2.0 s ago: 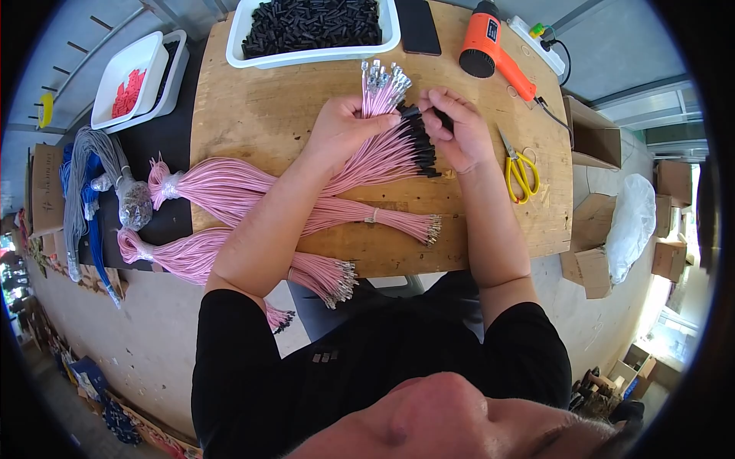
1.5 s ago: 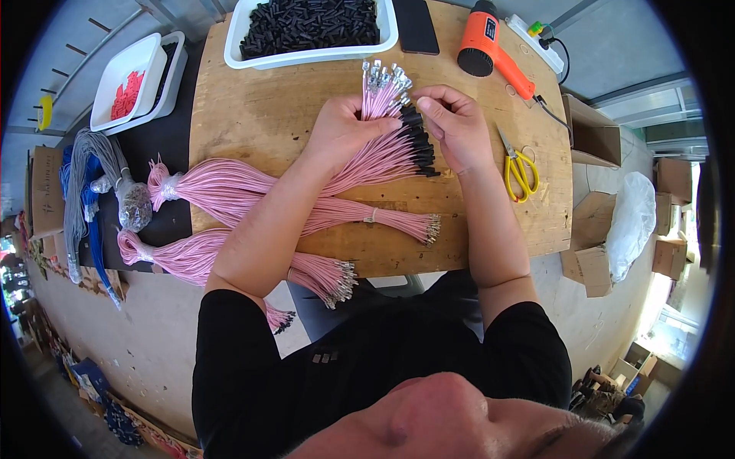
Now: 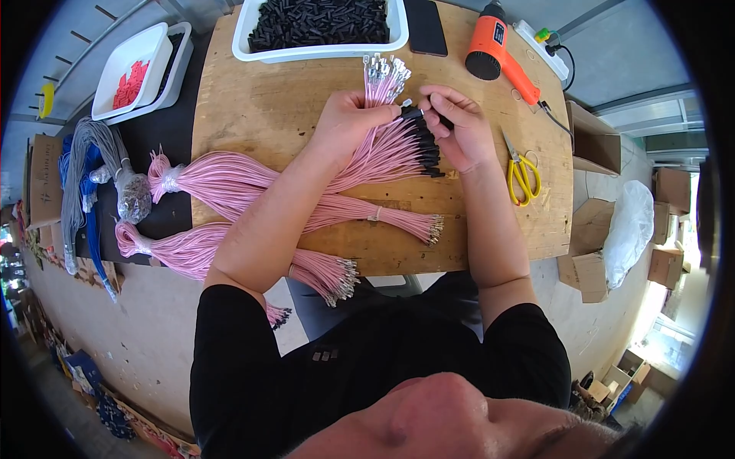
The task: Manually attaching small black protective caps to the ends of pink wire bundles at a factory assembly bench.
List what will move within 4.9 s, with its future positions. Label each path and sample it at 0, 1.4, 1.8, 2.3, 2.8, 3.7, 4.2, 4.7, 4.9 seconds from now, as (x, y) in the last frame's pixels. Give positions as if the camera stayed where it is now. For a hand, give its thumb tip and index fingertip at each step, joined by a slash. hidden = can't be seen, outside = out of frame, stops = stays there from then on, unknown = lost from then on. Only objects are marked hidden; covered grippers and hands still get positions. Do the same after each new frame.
handful of black caps: (444, 120) (452, 112) (456, 108) (445, 124) (442, 127) (463, 112) (461, 118) (459, 111) (458, 108)
small black cap: (426, 98) (419, 111) (426, 104) (425, 109) (419, 112) hidden hidden hidden hidden
small black cap: hidden hidden hidden hidden hidden (454, 94) (450, 90) (434, 97) (428, 101)
right hand: (437, 98)/(427, 87) (427, 112)/(424, 101) (436, 105)/(431, 94) (440, 99)/(427, 102) (433, 102)/(422, 107) (457, 93)/(452, 83) (457, 92)/(451, 83) (440, 105)/(437, 92) (438, 109)/(437, 96)

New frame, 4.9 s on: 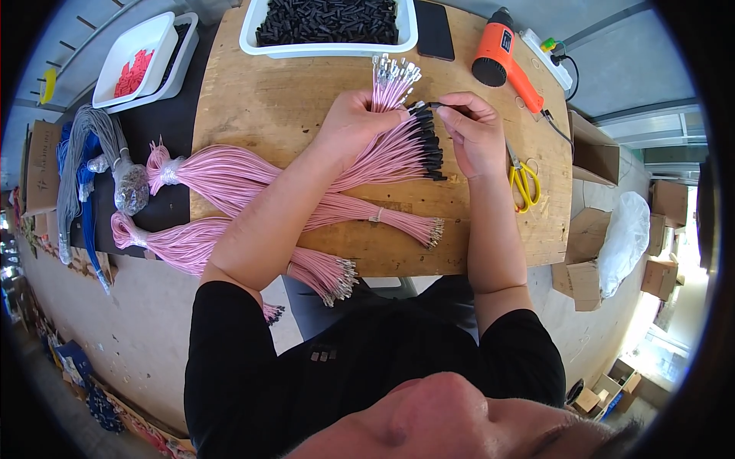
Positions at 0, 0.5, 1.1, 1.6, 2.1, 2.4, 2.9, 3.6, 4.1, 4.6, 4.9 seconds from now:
handful of black caps: (464, 112) (460, 113) (463, 115) (473, 121) (471, 121) (459, 125) (447, 131) (461, 124) (457, 117) (462, 119) (467, 116)
left hand: (404, 115)/(404, 107) (405, 120)/(402, 114) (408, 125)/(404, 119) (410, 129)/(409, 123) (411, 126)/(410, 121) (408, 122)/(407, 118) (407, 122)/(406, 118) (407, 119)/(404, 116) (410, 128)/(403, 120) (401, 119)/(396, 119) (401, 115)/(396, 116)
right hand: (443, 112)/(443, 99) (437, 114)/(437, 99) (440, 114)/(439, 104) (447, 118)/(447, 115) (444, 117)/(445, 116) (452, 104)/(446, 96) (442, 104)/(430, 106) (455, 97)/(444, 97) (429, 112)/(428, 104) (452, 102)/(447, 93) (467, 100)/(463, 86)

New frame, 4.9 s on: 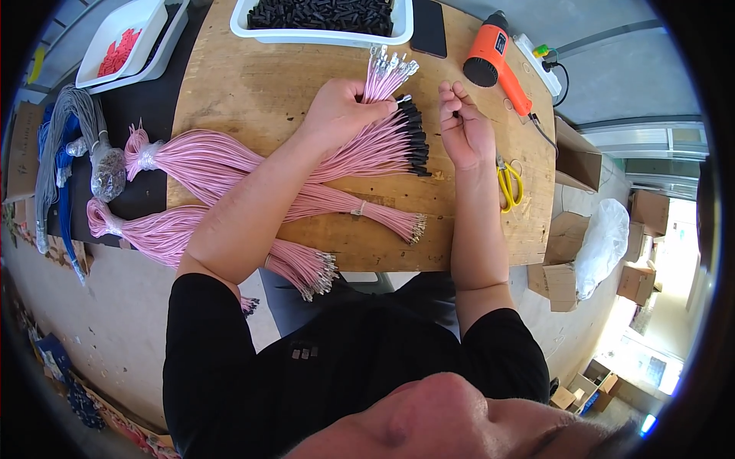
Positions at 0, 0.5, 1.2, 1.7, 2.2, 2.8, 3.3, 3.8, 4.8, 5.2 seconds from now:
handful of black caps: (456, 114) (447, 127) hidden hidden (443, 128) (437, 131) (437, 131) hidden hidden hidden
small black cap: hidden (427, 98) (417, 102) (414, 105) (419, 104) (410, 109) (408, 111) hidden hidden hidden
left hand: (391, 108)/(385, 109) (393, 107)/(391, 106) (393, 109)/(391, 109) (394, 112)/(391, 112) (394, 111)/(391, 111) (394, 117)/(392, 112) (393, 117)/(392, 112) (401, 121)/(395, 116) (391, 102)/(392, 103) (391, 101)/(389, 104)
right hand: (457, 98)/(455, 85) (439, 100)/(434, 92) (424, 108)/(424, 94) (421, 106)/(421, 96) (438, 95)/(421, 98) (426, 102)/(414, 103) (426, 105)/(415, 104) (425, 101)/(423, 97) (456, 93)/(448, 84) (443, 96)/(430, 83)

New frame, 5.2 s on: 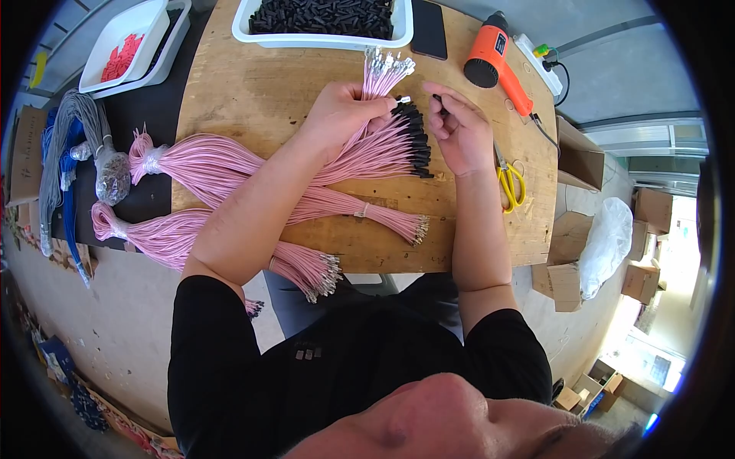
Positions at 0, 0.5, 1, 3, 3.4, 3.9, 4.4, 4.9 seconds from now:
small black cap: (438, 99) (417, 100) (416, 102) (416, 108) hidden hidden hidden hidden
left hand: (392, 103)/(390, 107) (393, 104)/(392, 106) (395, 107)/(394, 107) (395, 112)/(395, 111) (394, 105)/(397, 101) (397, 118)/(400, 110) (397, 112)/(399, 107) (392, 101)/(389, 103)
right hand: (444, 98)/(431, 86) (425, 105)/(424, 96) (425, 104)/(423, 93) (434, 101)/(423, 103) (436, 99)/(433, 91) (429, 104)/(429, 101) (420, 107)/(421, 106) (451, 101)/(446, 87)

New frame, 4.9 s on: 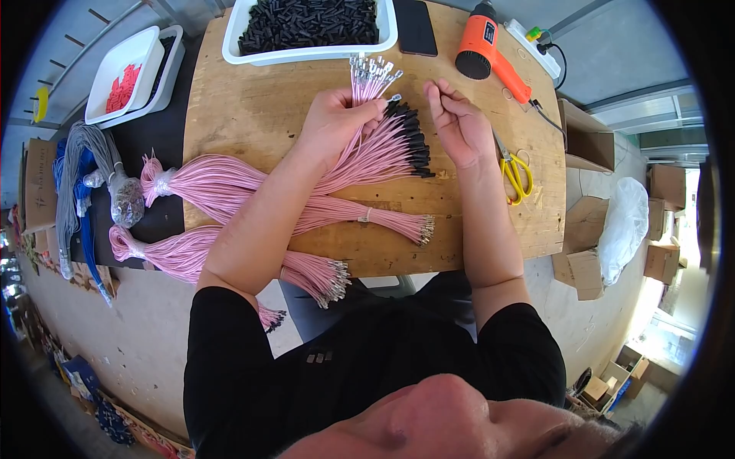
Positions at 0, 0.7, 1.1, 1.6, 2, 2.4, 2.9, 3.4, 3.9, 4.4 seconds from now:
small black cap: hidden (431, 100) (417, 99) (410, 101) (408, 102) (408, 104) (405, 107) (417, 101) (413, 105) (404, 97)
right hand: (445, 97)/(438, 84) (422, 103)/(412, 88) (413, 106)/(407, 97) (416, 106)/(410, 94) (414, 106)/(413, 98) (418, 105)/(413, 96) (414, 109)/(410, 100) (437, 92)/(419, 93) (429, 97)/(414, 99) (435, 90)/(422, 96)

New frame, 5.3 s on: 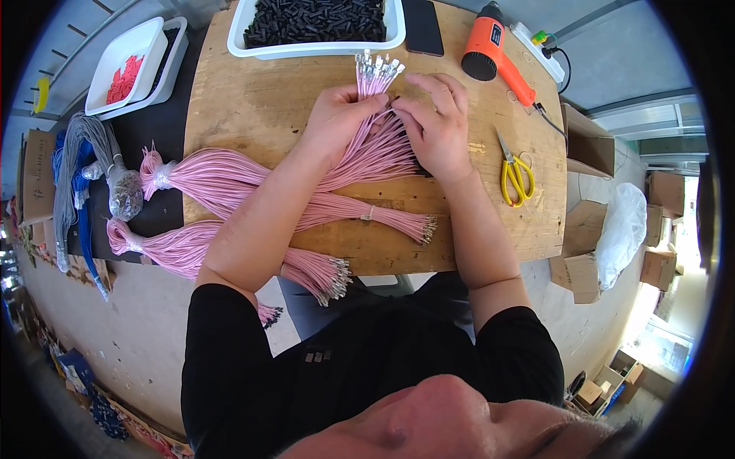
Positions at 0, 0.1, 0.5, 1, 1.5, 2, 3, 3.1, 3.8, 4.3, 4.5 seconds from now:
handful of black caps: hidden hidden hidden hidden hidden hidden outside outside outside (446, 69) (440, 98)
left hand: (385, 100)/(388, 100) (378, 95)/(382, 93) (373, 94)/(377, 90) (380, 94)/(382, 91) (382, 94)/(388, 93) (380, 89)/(385, 90) (385, 88)/(387, 90) (386, 88)/(388, 90) (391, 91)/(391, 90) (383, 89)/(385, 88) (386, 93)/(383, 93)
right hand: (405, 112)/(401, 104) (411, 111)/(405, 104) (401, 121)/(387, 109) (389, 137)/(392, 122) (430, 68)/(429, 53) (317, 40)/(296, 18) outside outside outside (440, 50)/(431, 43) (437, 78)/(429, 75)

